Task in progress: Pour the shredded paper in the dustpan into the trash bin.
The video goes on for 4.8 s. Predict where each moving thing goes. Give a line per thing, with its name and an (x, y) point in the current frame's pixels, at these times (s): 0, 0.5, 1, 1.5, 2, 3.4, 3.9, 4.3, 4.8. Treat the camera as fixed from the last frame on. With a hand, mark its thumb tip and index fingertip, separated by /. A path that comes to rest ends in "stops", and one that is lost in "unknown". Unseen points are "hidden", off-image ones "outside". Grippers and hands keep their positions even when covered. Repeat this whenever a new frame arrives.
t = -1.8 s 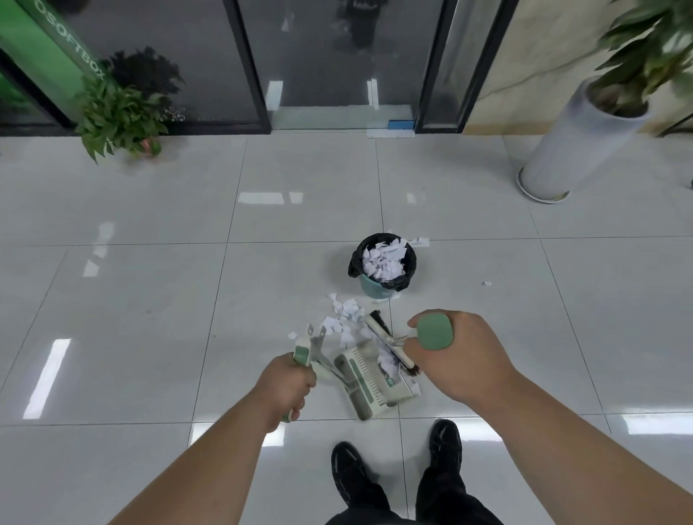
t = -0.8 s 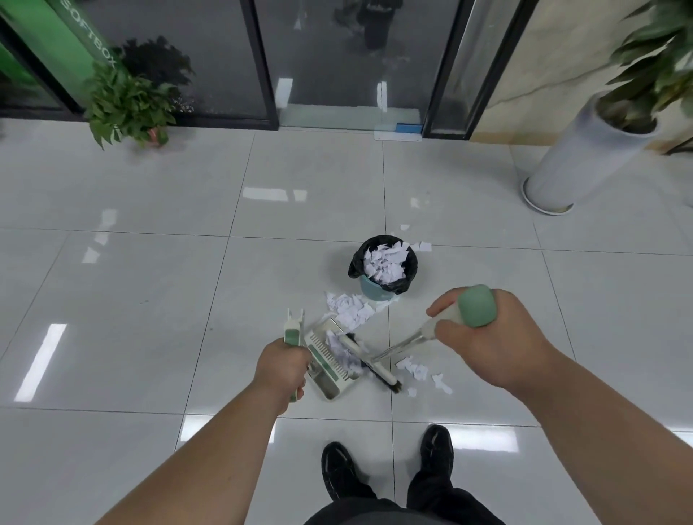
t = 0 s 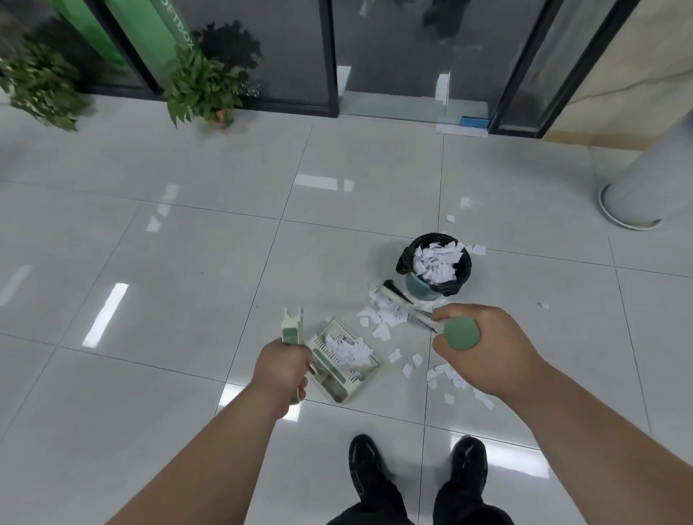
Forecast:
long-handled cream and green dustpan: (341, 362) (351, 350) (381, 346) (440, 303) (547, 271) (601, 247) (625, 243) (623, 233) (549, 209)
broom with green-tipped handle: (409, 306) (374, 350) (481, 371) (659, 439) outside outside outside outside outside
white shredded paper: (349, 352) (363, 350) (388, 338) (400, 286) (418, 253) (467, 265) (457, 271) stops
left hand: (304, 364)/(305, 359) (322, 357)/(322, 353) (329, 359)/(330, 351) (392, 331)/(399, 326) (477, 346)/(487, 341) (587, 432)/(583, 392) (591, 433)/(588, 394) (582, 416)/(568, 388) (510, 477)/(520, 419)
right hand: (438, 339)/(432, 329) (476, 328)/(465, 314) (578, 300)/(561, 293) outside outside outside outside outside outside

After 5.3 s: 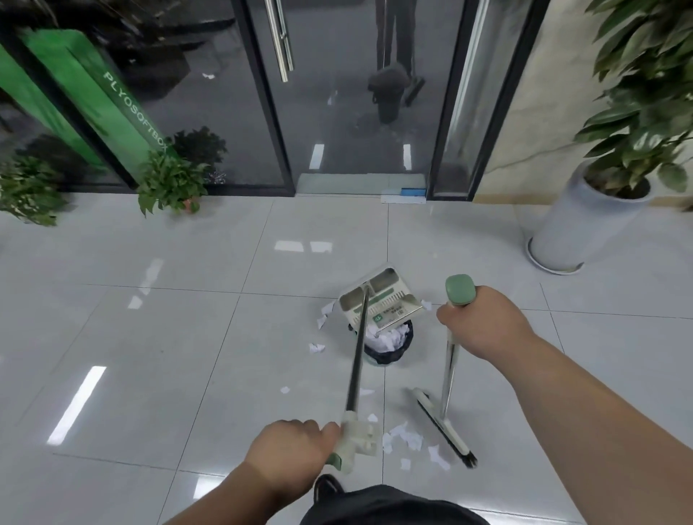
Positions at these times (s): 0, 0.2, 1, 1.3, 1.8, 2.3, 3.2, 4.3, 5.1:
long-handled cream and green dustpan: (378, 301) (377, 289) (295, 326) (265, 330) (271, 342) (370, 329) (441, 334) (449, 330) (447, 357)
broom with green-tipped handle: (445, 427) (457, 425) (402, 401) (341, 339) (311, 306) (450, 282) (470, 249) (444, 238) (472, 296)
left hand: (279, 507)/(310, 450) (283, 504)/(309, 439) (228, 396)/(230, 397) (210, 381)/(208, 383) (233, 366)/(235, 367) (326, 345)/(328, 345) (404, 370)/(405, 370) (419, 374)/(418, 374) (404, 392)/(405, 390)
right hand: (448, 310)/(461, 321) (448, 305)/(466, 317) (405, 300)/(419, 308) (357, 276)/(362, 282) (365, 246)/(359, 245) (465, 238)/(466, 239) (491, 272)/(485, 271) (462, 251)/(456, 247) (516, 240)/(510, 233)

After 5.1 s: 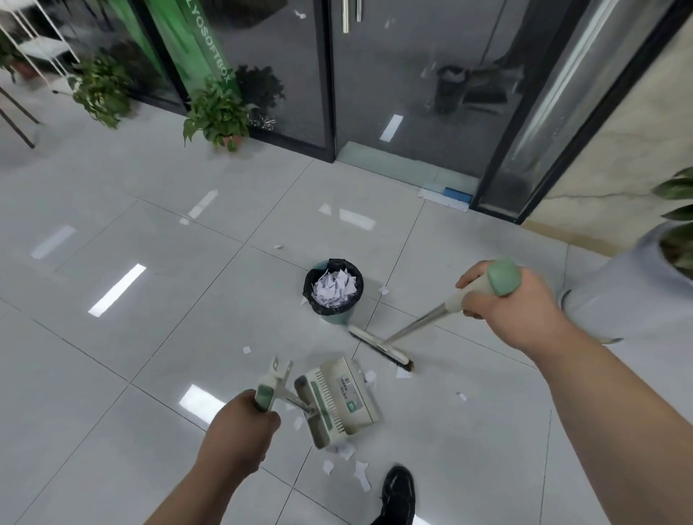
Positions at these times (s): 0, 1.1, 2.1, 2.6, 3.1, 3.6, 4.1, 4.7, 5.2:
long-handled cream and green dustpan: (336, 402) (245, 491) outside outside outside outside outside (168, 478) (164, 484)
broom with green-tipped handle: (381, 346) (310, 451) outside outside outside outside (141, 484) (230, 408) (175, 470)
left hand: (263, 422)/(266, 420) (164, 497)/(169, 493) outside outside outside outside outside (90, 519)/(82, 522) (91, 523)/(87, 523)
right hand: (466, 298)/(459, 288) (412, 464)/(399, 461) outside outside outside outside (208, 473)/(232, 463) (263, 421)/(260, 415) (253, 501)/(220, 499)

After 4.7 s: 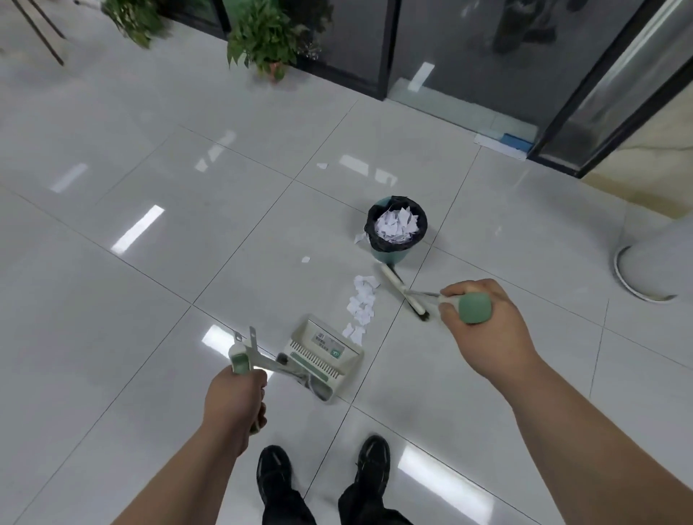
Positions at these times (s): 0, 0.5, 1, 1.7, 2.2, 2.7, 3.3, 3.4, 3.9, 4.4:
long-handled cream and green dustpan: (321, 358) (319, 362) (316, 385) (256, 396) (199, 316) (307, 141) (430, 122) (434, 123) (452, 118) (462, 94)
broom with green-tipped handle: (405, 291) (375, 335) (362, 350) (233, 396) (264, 339) (398, 296) (471, 244) (473, 244) (477, 254) (469, 248)
left hand: (258, 384)/(255, 384) (259, 387)/(259, 386) (242, 405)/(241, 403) (219, 404)/(221, 404) (154, 334)/(157, 329) (219, 204)/(211, 195) (347, 208)/(348, 203) (344, 228)/(346, 214) (326, 212)/(343, 193) (317, 182)/(343, 157)
right hand: (443, 303)/(440, 297) (455, 365)/(440, 356) (486, 361)/(477, 352) (357, 344)/(350, 337) (339, 272)/(344, 267) (446, 178)/(451, 189) (515, 128)/(524, 133) (521, 126)/(531, 130) (528, 132)/(535, 141) (533, 130)/(537, 140)

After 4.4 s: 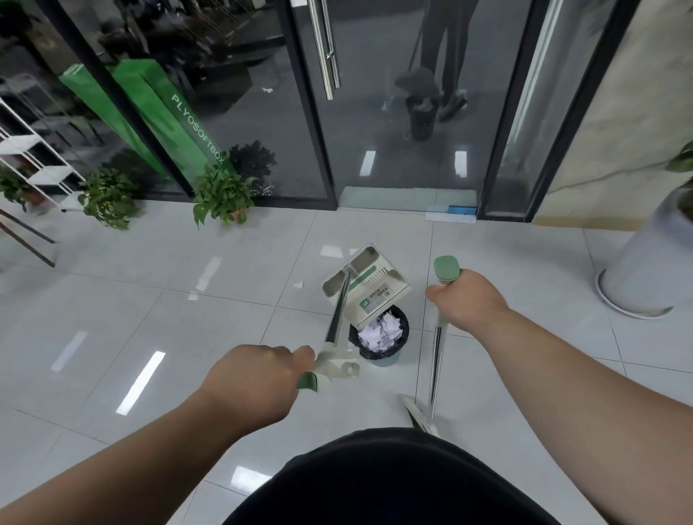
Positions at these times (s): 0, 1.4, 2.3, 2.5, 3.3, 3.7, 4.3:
long-handled cream and green dustpan: (366, 287) (230, 304) (212, 300) (216, 301) (231, 295) (225, 305) (262, 247)
broom with green-tipped handle: (422, 417) (272, 285) (244, 275) (227, 269) (246, 241) (235, 267) (287, 221)
left hand: (263, 411)/(280, 382) (174, 333)/(174, 331) (174, 321)/(173, 320) (176, 316)/(176, 315) (191, 311)/(194, 311) (192, 309)/(194, 310) (226, 249)/(230, 249)
right hand: (437, 290)/(443, 298) (286, 232)/(294, 234) (266, 228)/(266, 227) (248, 222)/(249, 220) (260, 203)/(256, 199) (257, 210)/(253, 208) (310, 150)/(320, 156)

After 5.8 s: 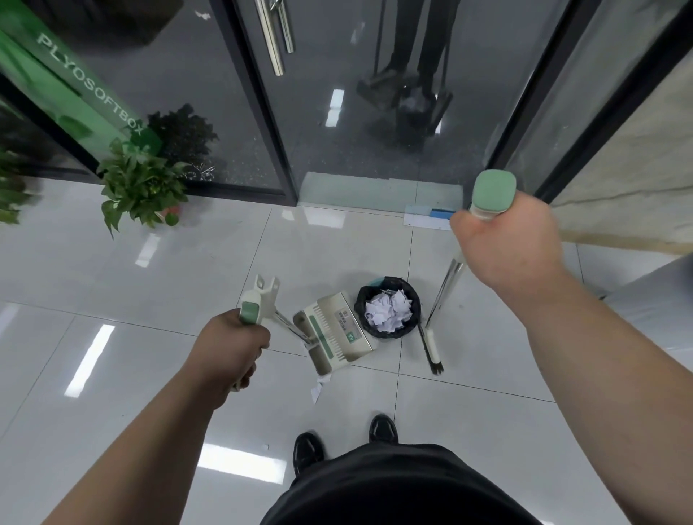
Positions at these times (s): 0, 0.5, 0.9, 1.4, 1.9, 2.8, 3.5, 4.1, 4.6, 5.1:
long-handled cream and green dustpan: (334, 332) (350, 290) (358, 269) (345, 271) (331, 222) (328, 271) (230, 378) (232, 397) (242, 433) (129, 493)
broom with green-tipped handle: (430, 341) (445, 315) (448, 314) (400, 310) (401, 288) (381, 267) (267, 331) (312, 297) (228, 376) (150, 361)
small teal trash bin with black liner: (388, 307) (406, 277) (416, 263) (399, 249) (401, 260) stops
white shredded paper: (388, 310) (407, 277) (417, 261) (397, 250) (398, 258) stops
left hand: (258, 344)/(252, 337) (264, 298)/(260, 290) (266, 278)/(261, 273) (262, 271)/(261, 268) (265, 250)/(265, 247) (242, 299)/(241, 296) (151, 439)/(147, 442) (161, 462)/(155, 461) (135, 496)/(125, 492) outside
right hand: (466, 211)/(484, 225) (488, 200)/(504, 213) (495, 196)/(506, 205) (471, 205)/(481, 218) (472, 202)/(486, 212) (406, 242)/(409, 242) (330, 264)/(327, 254) (350, 334)/(344, 324) (316, 350)/(309, 344) (195, 359)/(184, 355)

